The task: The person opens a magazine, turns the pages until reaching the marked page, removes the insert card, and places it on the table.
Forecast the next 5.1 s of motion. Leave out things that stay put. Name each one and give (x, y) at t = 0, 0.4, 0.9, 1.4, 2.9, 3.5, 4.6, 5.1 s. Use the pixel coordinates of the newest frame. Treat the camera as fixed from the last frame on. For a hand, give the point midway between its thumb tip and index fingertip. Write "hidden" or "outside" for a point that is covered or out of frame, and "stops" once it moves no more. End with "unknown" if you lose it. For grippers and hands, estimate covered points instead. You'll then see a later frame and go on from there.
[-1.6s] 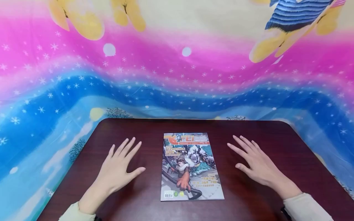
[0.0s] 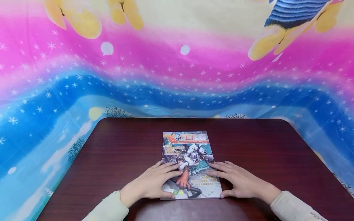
illustrated magazine: (189, 163) (189, 163) (189, 162) (188, 159) (183, 164) (170, 163) (163, 164) (162, 164)
left hand: (181, 186) (181, 187) (187, 185) (202, 178) (157, 151) (129, 159) (111, 191) (112, 191)
right hand: (215, 185) (214, 185) (213, 178) (208, 171) (219, 172) (217, 186) stops

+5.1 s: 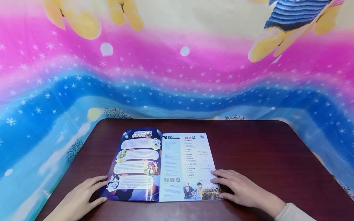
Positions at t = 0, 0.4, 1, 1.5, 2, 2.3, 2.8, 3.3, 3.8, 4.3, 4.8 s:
illustrated magazine: (161, 166) (162, 166) (162, 165) (161, 165) (161, 165) (162, 165) (162, 158) (162, 154) (165, 164) stops
left hand: (110, 193) (111, 192) (111, 192) (113, 191) (134, 182) (153, 181) (176, 176) (188, 170) (173, 161) (142, 159) (122, 169)
right hand: (216, 189) (216, 188) (212, 177) (209, 171) (204, 167) (201, 165) (194, 163) (190, 162) (196, 160) (206, 173) (217, 182)

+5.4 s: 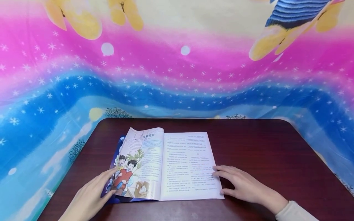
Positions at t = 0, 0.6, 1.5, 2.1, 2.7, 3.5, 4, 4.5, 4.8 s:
illustrated magazine: (163, 165) (163, 165) (162, 165) (162, 166) (162, 165) (162, 166) (163, 157) (163, 153) (163, 152)
left hand: (118, 181) (116, 187) (114, 190) (114, 192) (115, 189) (146, 174) (174, 172) (186, 166) (183, 164)
right hand: (218, 184) (218, 186) (217, 183) (213, 174) (207, 167) (200, 161) (193, 159) (188, 158) (186, 157)

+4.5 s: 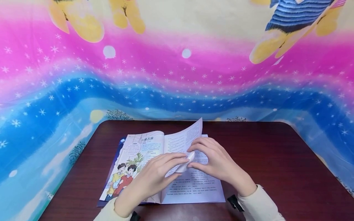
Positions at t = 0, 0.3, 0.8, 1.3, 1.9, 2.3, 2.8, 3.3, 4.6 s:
illustrated magazine: (164, 155) (164, 154) (166, 164) (168, 167) (165, 167) stops
left hand: (187, 168) (184, 166) (179, 164) (167, 164) (148, 162) (134, 167) (118, 178) (115, 189) (115, 194)
right hand: (189, 160) (188, 159) (191, 157) (198, 160) (206, 168) (215, 174) (218, 180) (218, 184) (218, 187)

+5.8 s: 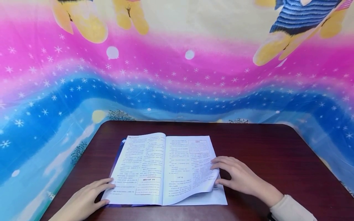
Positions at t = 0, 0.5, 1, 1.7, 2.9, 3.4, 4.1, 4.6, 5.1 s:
illustrated magazine: (164, 169) (165, 169) (165, 169) (165, 157) (168, 167) stops
left hand: (113, 197) (128, 187) (159, 179) (189, 172) (174, 166) (153, 165) (131, 168) (124, 174) (120, 184)
right hand: (214, 177) (209, 171) (204, 166) (194, 161) (200, 160) (208, 169) (217, 179) (220, 183) (220, 186)

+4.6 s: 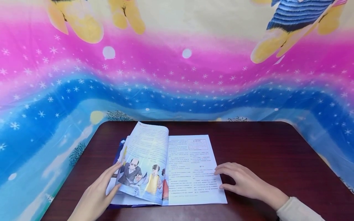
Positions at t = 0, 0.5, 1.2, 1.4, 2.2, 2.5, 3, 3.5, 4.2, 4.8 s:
left hand: (123, 175) (119, 185) (118, 190) (119, 189) (119, 193) (118, 194) (118, 194) (131, 186) (164, 172) (177, 167)
right hand: (220, 182) (220, 185) (218, 188) (218, 188) (215, 180) (212, 174) (206, 167) (198, 163) (183, 158) (178, 158)

